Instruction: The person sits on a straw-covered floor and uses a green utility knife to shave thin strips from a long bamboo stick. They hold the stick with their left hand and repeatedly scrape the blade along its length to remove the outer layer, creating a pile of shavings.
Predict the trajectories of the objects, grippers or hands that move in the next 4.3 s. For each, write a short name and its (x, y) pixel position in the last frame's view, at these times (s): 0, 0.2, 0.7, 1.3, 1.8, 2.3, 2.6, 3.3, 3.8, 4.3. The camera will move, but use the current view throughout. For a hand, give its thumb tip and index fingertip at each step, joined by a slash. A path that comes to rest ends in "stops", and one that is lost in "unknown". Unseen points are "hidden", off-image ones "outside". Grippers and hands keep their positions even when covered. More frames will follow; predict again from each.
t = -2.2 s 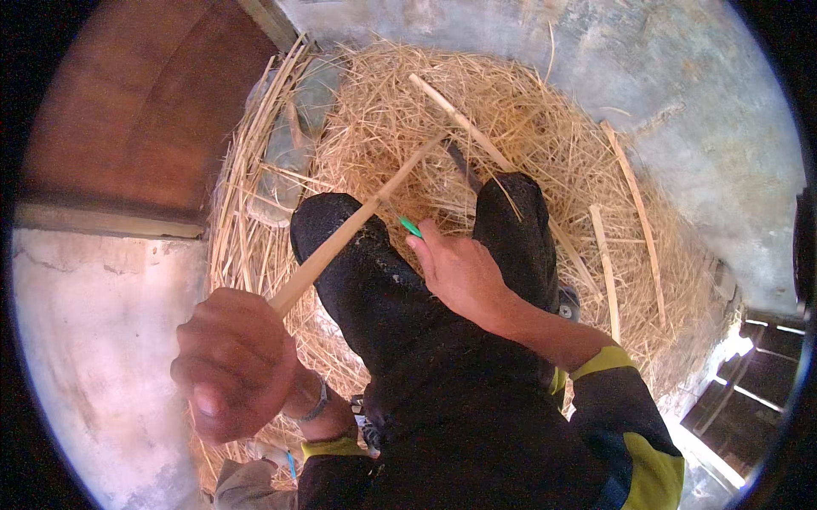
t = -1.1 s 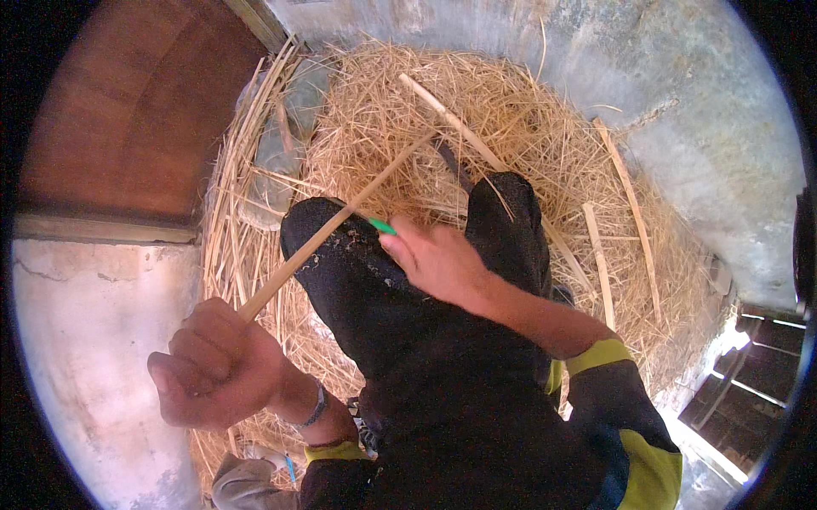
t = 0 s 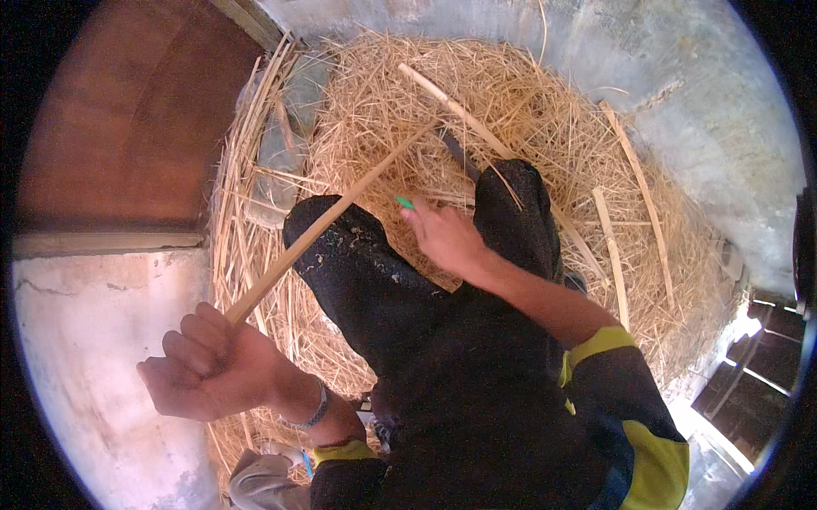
long bamboo stick: (331, 214) (326, 214) (342, 215) (336, 206) (338, 207) (328, 211) (320, 202) (330, 216) (351, 230) (336, 214)
green-handled knife: (403, 201) (426, 193) (397, 208) (380, 201) (408, 178) (406, 176) (383, 173) (397, 166) (376, 262) (414, 179)
left hand: (140, 360)/(194, 380) (128, 372)/(185, 371) (138, 394)/(189, 375) (132, 381)/(184, 369) (130, 374)/(182, 364) (133, 365)/(180, 359) (126, 363)/(178, 361) (136, 390)/(196, 378) (191, 447)/(249, 423) (144, 385)/(200, 387)
right hand: (410, 218)/(422, 215) (428, 210)/(440, 208) (407, 217)/(415, 209) (396, 211)/(406, 207) (414, 191)/(423, 190) (407, 190)/(414, 182) (394, 193)/(405, 185) (401, 181)/(411, 184) (394, 263)/(407, 253) (412, 195)/(424, 189)

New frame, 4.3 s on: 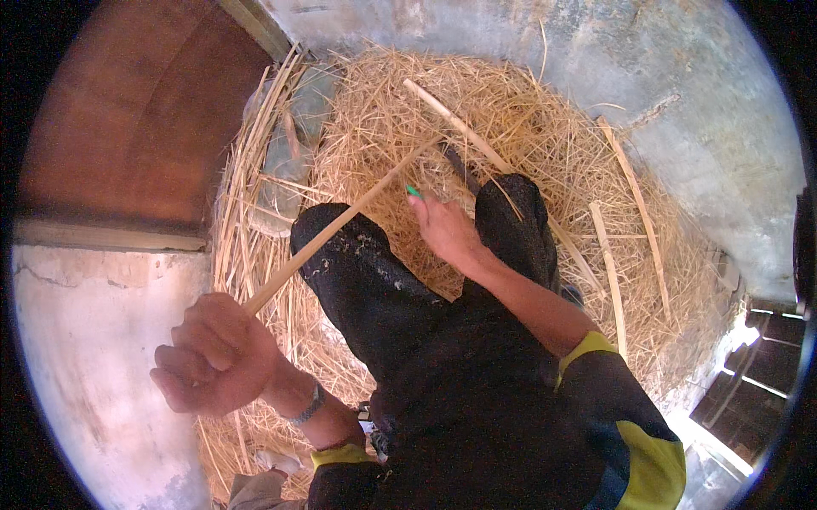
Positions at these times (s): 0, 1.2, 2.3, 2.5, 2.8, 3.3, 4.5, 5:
green-handled knife: (412, 191) (442, 186) (403, 187) (408, 179) (409, 176) (421, 178) (397, 179) (391, 185)
left hand: (148, 377)/(204, 381) (135, 361)/(197, 366) (140, 361)/(200, 371) (137, 353)/(194, 364) (146, 364)/(201, 372) (137, 348)/(193, 360) (138, 355)/(198, 369) (136, 338)/(188, 354)
right hand: (410, 206)/(421, 201) (433, 196)/(442, 191) (415, 200)/(424, 197) (416, 190)/(425, 189) (412, 191)/(424, 185) (417, 194)/(428, 190) (407, 190)/(416, 186) (393, 196)/(404, 188)

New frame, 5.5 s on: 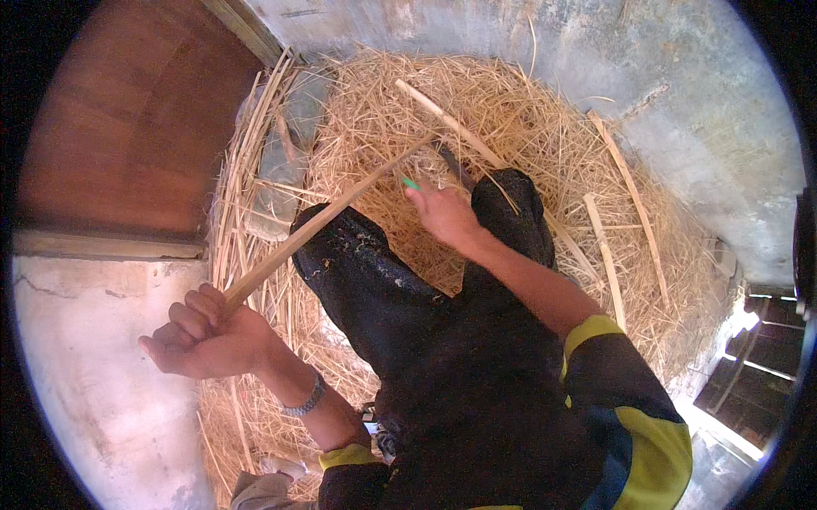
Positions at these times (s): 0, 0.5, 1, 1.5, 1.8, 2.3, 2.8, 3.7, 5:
long bamboo stick: (329, 212) (349, 206) (342, 199) (350, 196) (342, 195) (325, 206) (322, 206) (331, 194) (345, 200)
green-handled knife: (407, 182) (436, 180) (405, 177) (451, 184) (407, 169) (402, 179) (407, 169) (384, 191) (403, 206)
left hand: (142, 335)/(194, 350) (147, 352)/(202, 360) (127, 337)/(189, 345) (124, 342)/(189, 338) (123, 343)/(174, 326) (122, 337)/(171, 326) (125, 329)/(176, 323) (120, 318)/(177, 329) (145, 342)/(194, 356)
right hand: (418, 201)/(428, 197) (429, 197)/(437, 190) (416, 189)/(423, 187) (433, 195)/(434, 188) (406, 182)/(416, 184) (394, 189)/(407, 186) (405, 179)/(417, 181) (400, 198)/(408, 202) (403, 218)/(411, 216)

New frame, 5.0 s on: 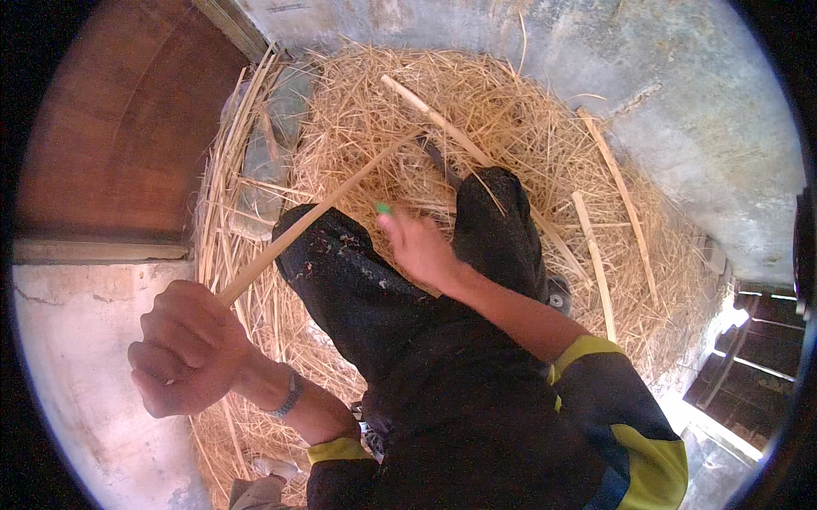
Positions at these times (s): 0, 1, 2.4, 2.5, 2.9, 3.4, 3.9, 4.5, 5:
long bamboo stick: (318, 209) (334, 216) (355, 224) (347, 227) (334, 221) (334, 223) (350, 222) (330, 207) (318, 212)
green-handled knife: (382, 208) (368, 213) (435, 207) (434, 210) (396, 212) (369, 223) (407, 196) (377, 199) (374, 212)
left hand: (128, 363)/(176, 373) (150, 383)/(195, 385) (147, 456)/(205, 466) (145, 445)/(197, 456) (144, 396)/(203, 395) (148, 407)/(205, 400) (172, 430)/(235, 418) (138, 370)/(190, 384) (131, 364)/(182, 379)
right hand: (382, 220)/(390, 217) (368, 224)/(384, 220) (429, 226)/(439, 226) (441, 226)/(447, 226) (393, 235)/(404, 236) (390, 226)/(398, 229) (406, 216)/(421, 218) (385, 213)/(399, 206) (387, 214)/(404, 217)

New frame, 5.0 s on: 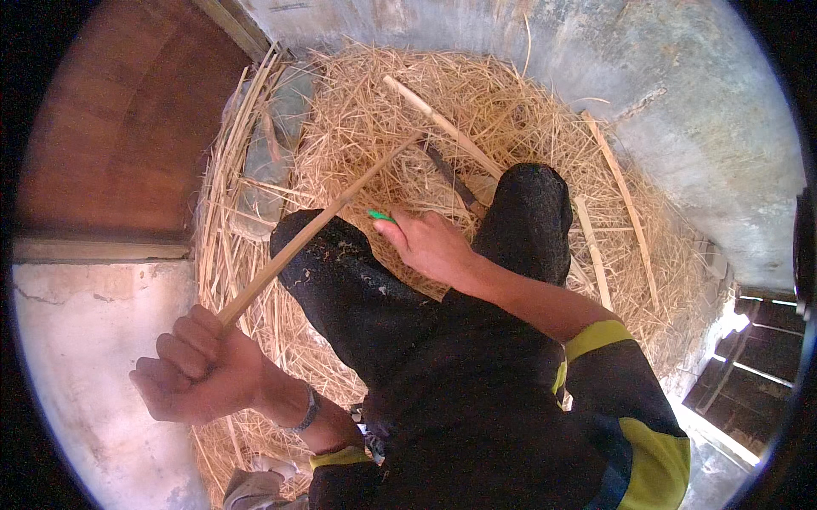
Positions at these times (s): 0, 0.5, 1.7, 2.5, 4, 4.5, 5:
green-handled knife: (378, 215) (364, 201) (383, 195) (423, 186) (358, 230) (375, 214) (394, 192)
left hand: (132, 370)/(183, 384) (140, 375)/(184, 386) (131, 349)/(176, 371) (125, 332)/(170, 360) (132, 377)/(186, 383) (139, 390)/(190, 392) (134, 369)/(183, 380)
right hand: (391, 218)/(408, 221) (371, 217)/(388, 209) (393, 212)/(404, 208) (416, 201)/(427, 200) (360, 245)/(383, 245) (377, 227)/(399, 230) (395, 205)/(412, 215)

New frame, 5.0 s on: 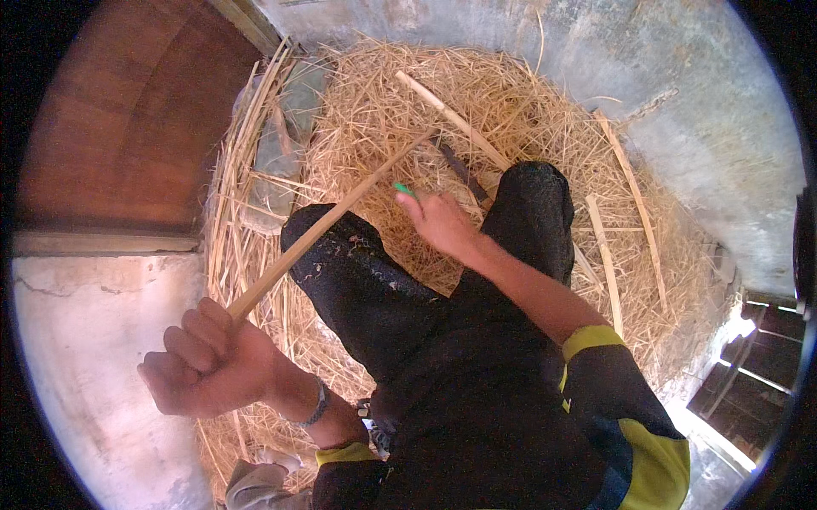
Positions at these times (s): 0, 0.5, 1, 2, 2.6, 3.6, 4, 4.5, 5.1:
long bamboo stick: (332, 215) (322, 214) (315, 220) (339, 206) (351, 231) (345, 224) (342, 217) (333, 219) (331, 219)
green-handled knife: (402, 189) (372, 195) (404, 199) (427, 171) (372, 267) (390, 211) (421, 176) (379, 204) (374, 221)
left hand: (139, 367)/(189, 378) (137, 338)/(179, 364) (133, 351)/(182, 368) (132, 352)/(185, 372) (223, 461)/(254, 429) (176, 421)/(227, 412) (162, 400)/(209, 398) (159, 389)/(201, 393) (162, 395)/(201, 396)
right hand: (403, 202)/(420, 212) (374, 207)/(390, 204) (407, 211)/(422, 211) (426, 180)/(441, 192) (390, 278)/(405, 277) (399, 222)/(417, 224) (413, 190)/(434, 205) (389, 212)/(409, 221) (388, 223)/(409, 230)

